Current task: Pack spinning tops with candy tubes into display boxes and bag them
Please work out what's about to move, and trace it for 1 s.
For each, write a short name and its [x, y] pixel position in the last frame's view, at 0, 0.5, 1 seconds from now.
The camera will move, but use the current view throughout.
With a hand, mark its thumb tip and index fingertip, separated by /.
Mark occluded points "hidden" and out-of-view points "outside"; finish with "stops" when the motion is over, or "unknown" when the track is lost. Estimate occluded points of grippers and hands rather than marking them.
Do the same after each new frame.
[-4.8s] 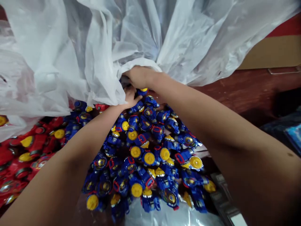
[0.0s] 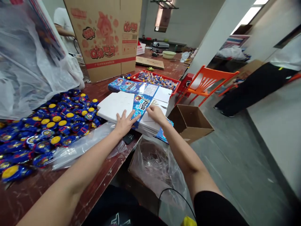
left hand: [133, 126]/[140, 115] [133, 123]/[142, 116] [123, 121]/[127, 115]
right hand: [145, 109]/[148, 113] [123, 134]/[131, 140] [146, 91]/[150, 83]

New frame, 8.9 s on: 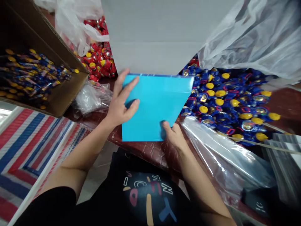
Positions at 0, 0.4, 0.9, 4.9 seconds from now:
blue cardboard display box: [150, 97] [146, 104] [144, 105] [155, 101]
left hand: [137, 104]/[134, 83] [141, 95]/[133, 91] [135, 95]/[136, 90] [105, 65]/[99, 61]
right hand: [162, 122]/[157, 124] [155, 123]/[167, 108] [144, 117]/[142, 107] [181, 119]/[180, 107]

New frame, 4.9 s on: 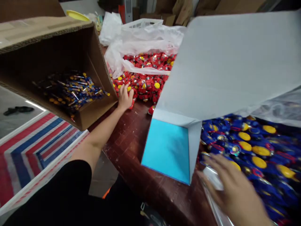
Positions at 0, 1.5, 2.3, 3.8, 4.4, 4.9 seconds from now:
blue cardboard display box: [172, 135] [172, 135] [172, 135] [172, 135] [172, 135] [172, 145]
red spinning top: hidden [127, 129] [168, 157] [168, 161] [169, 149] [161, 124]
candy tube: hidden hidden hidden [154, 152] [150, 149] [154, 128]
left hand: [132, 90]/[128, 85] [114, 129]/[111, 121] [113, 108]/[111, 99] [150, 151]/[156, 148] [150, 156]/[153, 142] [158, 174]/[163, 166]
right hand: [200, 171]/[201, 156] [127, 137]/[125, 122] [172, 152]/[170, 152] [163, 150]/[163, 152] [172, 153]/[173, 139] [160, 130]/[159, 119]

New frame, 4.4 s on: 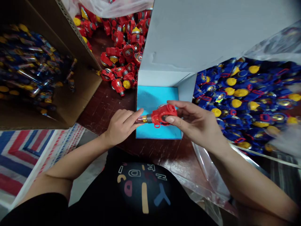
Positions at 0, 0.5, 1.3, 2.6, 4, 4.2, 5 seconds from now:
blue cardboard display box: [161, 95] [162, 107] [163, 99] stops
red spinning top: [164, 115] [151, 86] [146, 88] [146, 88] [152, 81] [153, 80] [150, 83]
red spinning top: hidden hidden hidden [154, 124] [144, 99] [144, 96] [149, 100]
red spinning top: hidden hidden [102, 97] [102, 97] [102, 97] [102, 97] [101, 108]
candy tube: [141, 119] [143, 93] hidden hidden hidden hidden hidden
left hand: [143, 126]/[144, 111] [151, 137]/[156, 130] [78, 90]/[67, 82] [134, 128]/[136, 118] [142, 91]/[150, 81] [147, 88]/[155, 83] [72, 76]/[76, 74]
right hand: [167, 119]/[166, 101] [150, 94]/[147, 80] [116, 90]/[117, 89] [153, 117]/[148, 108] [155, 96]/[147, 94] [153, 101]/[152, 94] [107, 111]/[98, 101]

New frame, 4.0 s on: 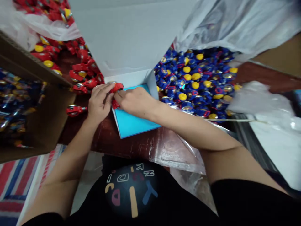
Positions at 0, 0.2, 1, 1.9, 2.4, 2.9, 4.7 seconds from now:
red spinning top: [75, 110] [75, 110] [80, 122] [136, 121] [139, 121] [127, 124] hidden
candy tube: hidden hidden hidden [115, 130] [123, 120] hidden hidden
left hand: [111, 97]/[115, 87] [115, 94]/[121, 87] [46, 100]/[51, 98] [118, 135]/[114, 119] [122, 127]/[103, 109] [108, 109]/[104, 90] [119, 133]/[123, 125]
right hand: [122, 98]/[118, 98] [123, 103]/[123, 97] [87, 123]/[77, 117] [127, 124]/[131, 113] [134, 127]/[134, 116] [122, 129]/[116, 112] [119, 131]/[115, 116]

